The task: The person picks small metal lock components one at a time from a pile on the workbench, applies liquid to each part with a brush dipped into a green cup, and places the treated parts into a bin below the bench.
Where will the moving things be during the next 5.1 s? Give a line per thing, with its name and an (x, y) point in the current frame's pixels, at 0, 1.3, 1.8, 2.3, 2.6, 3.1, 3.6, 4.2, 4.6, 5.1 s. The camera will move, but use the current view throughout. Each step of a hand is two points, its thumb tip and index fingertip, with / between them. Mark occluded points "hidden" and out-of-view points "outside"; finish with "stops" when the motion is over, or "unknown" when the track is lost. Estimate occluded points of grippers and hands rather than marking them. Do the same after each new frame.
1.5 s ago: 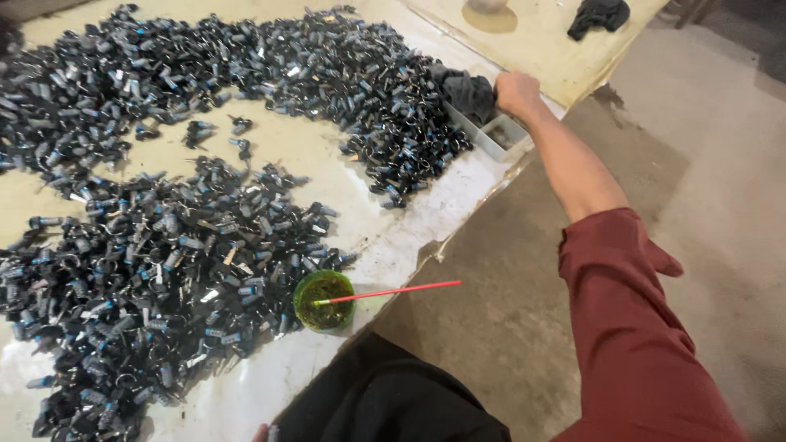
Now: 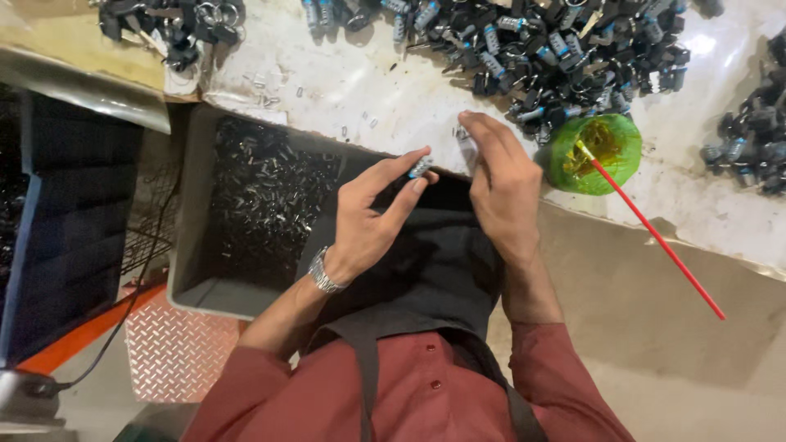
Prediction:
red-handled brush: (651, 231) (651, 231) (651, 231) (651, 231) (651, 231) (684, 260) (596, 233) (645, 218) (674, 234) (674, 234)
grey and blue lock cylinder with key: (419, 168) (394, 170) (420, 184) (430, 189) (435, 203) (435, 181) (479, 193) hidden hidden hidden
grey and blue lock cylinder with key: hidden hidden hidden hidden hidden hidden hidden hidden (421, 21) (398, 85)
left hand: (418, 184)/(422, 151) (393, 186)/(395, 159) (405, 196)/(410, 171) (408, 200)/(420, 178) (430, 210)/(438, 194) (429, 190)/(428, 163) (469, 209)/(471, 180) (387, 159)/(384, 135) (420, 33)/(414, 6) (419, 94)/(399, 70)
right hand: (483, 156)/(465, 118) (446, 182)/(450, 166) (441, 200)/(452, 187) (446, 204)/(461, 198) (438, 218)/(446, 210) (657, 244)/(628, 229) (616, 239)/(581, 234) (620, 216)/(623, 211) (483, 200)/(497, 181) (471, 183)/(478, 172)

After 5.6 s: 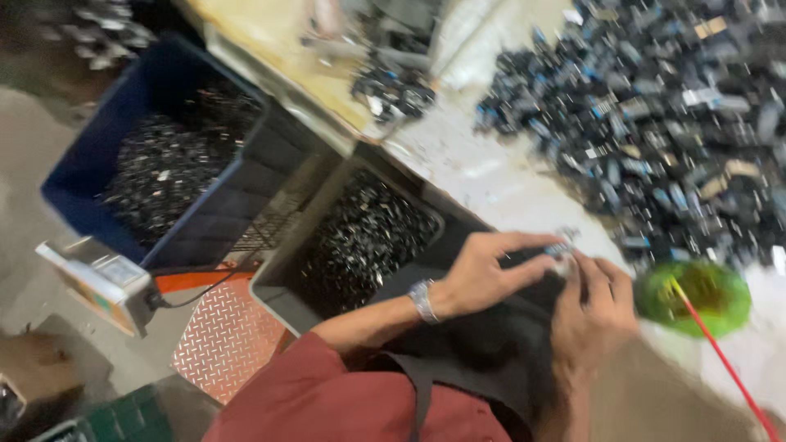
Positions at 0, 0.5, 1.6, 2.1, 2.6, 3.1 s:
red-handled brush: (722, 362) (722, 362) (722, 362) (722, 362) (722, 362) outside
grey and blue lock cylinder with key: (556, 250) (545, 292) (536, 237) (555, 295) (556, 298) (555, 281)
left hand: (545, 261)/(554, 234) (542, 296)/(565, 278) (533, 253)/(555, 224) (544, 308)/(562, 283) (545, 310)/(560, 285) (550, 294)/(561, 266)
right hand: (574, 263)/(577, 257) (567, 296)/(576, 288) (574, 303)/(586, 300) (565, 301)/(578, 302) (635, 343)/(645, 350) (765, 412)/(726, 394)

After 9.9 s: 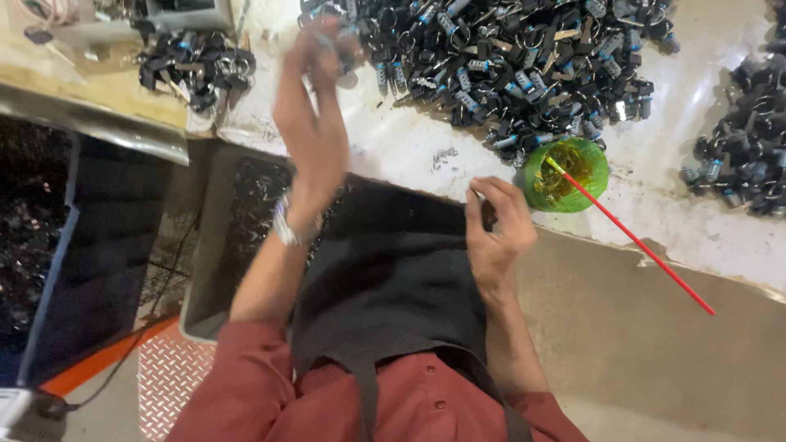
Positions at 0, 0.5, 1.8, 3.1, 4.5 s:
red-handled brush: (630, 236) (630, 236) (587, 254) (630, 245) (630, 245)
grey and blue lock cylinder with key: (336, 47) (469, 218) (459, 207) hidden hidden
grey and blue lock cylinder with key: hidden hidden hidden (353, 112) (437, 218)
left hand: (339, 70)/(338, 52) (459, 229)/(457, 207) (455, 219)/(452, 193) (350, 145)/(358, 123) (434, 233)/(430, 205)
right hand: (471, 193)/(477, 186) (477, 226)/(487, 220) (636, 272)/(599, 261) (438, 210)/(458, 178) (453, 221)/(460, 213)

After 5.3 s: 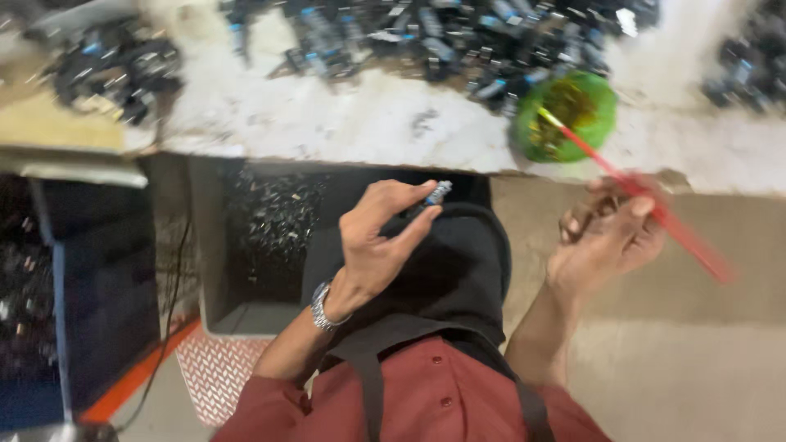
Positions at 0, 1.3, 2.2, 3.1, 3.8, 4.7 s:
red-handled brush: (635, 193) (640, 188) (640, 188) (640, 188) (595, 212) (659, 187)
grey and blue lock cylinder with key: hidden (308, 54) (416, 183) (449, 202) (460, 184) hidden
left hand: (435, 211)/(427, 185) (318, 107)/(321, 71) (416, 196)/(408, 162) (448, 216)/(443, 185) (459, 199)/(449, 173) (332, 89)/(340, 57)
right hand: (647, 205)/(632, 186) (569, 181)/(575, 188) (463, 179)/(470, 171) (497, 187)/(506, 189) (656, 223)/(615, 209) (520, 186)/(518, 191)

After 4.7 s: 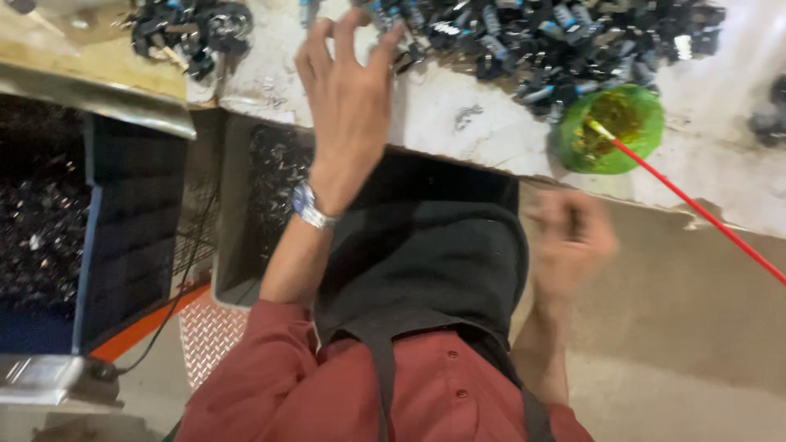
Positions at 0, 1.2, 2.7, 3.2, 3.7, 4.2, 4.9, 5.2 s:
red-handled brush: (690, 203) (690, 203) (690, 203) (690, 203) (690, 203) (646, 222) (661, 181) (686, 208)
grey and blue lock cylinder with key: (386, 21) (420, 157) (471, 177) (470, 179) (474, 205) (480, 177) hidden hidden
left hand: (383, 73)/(397, 43) (418, 167)/(427, 132) (472, 192)/(469, 162) (466, 195)/(470, 167) (472, 215)/(474, 189) (478, 193)/(473, 170) (382, 168)/(378, 148) (323, 26)/(295, 22)
right hand: (551, 193)/(548, 199) (489, 137)/(491, 133) (486, 171)/(491, 157) (484, 183)/(491, 171) (593, 200)/(600, 201) (689, 234)/(649, 221) (682, 196)/(661, 185) (593, 198)/(586, 198)

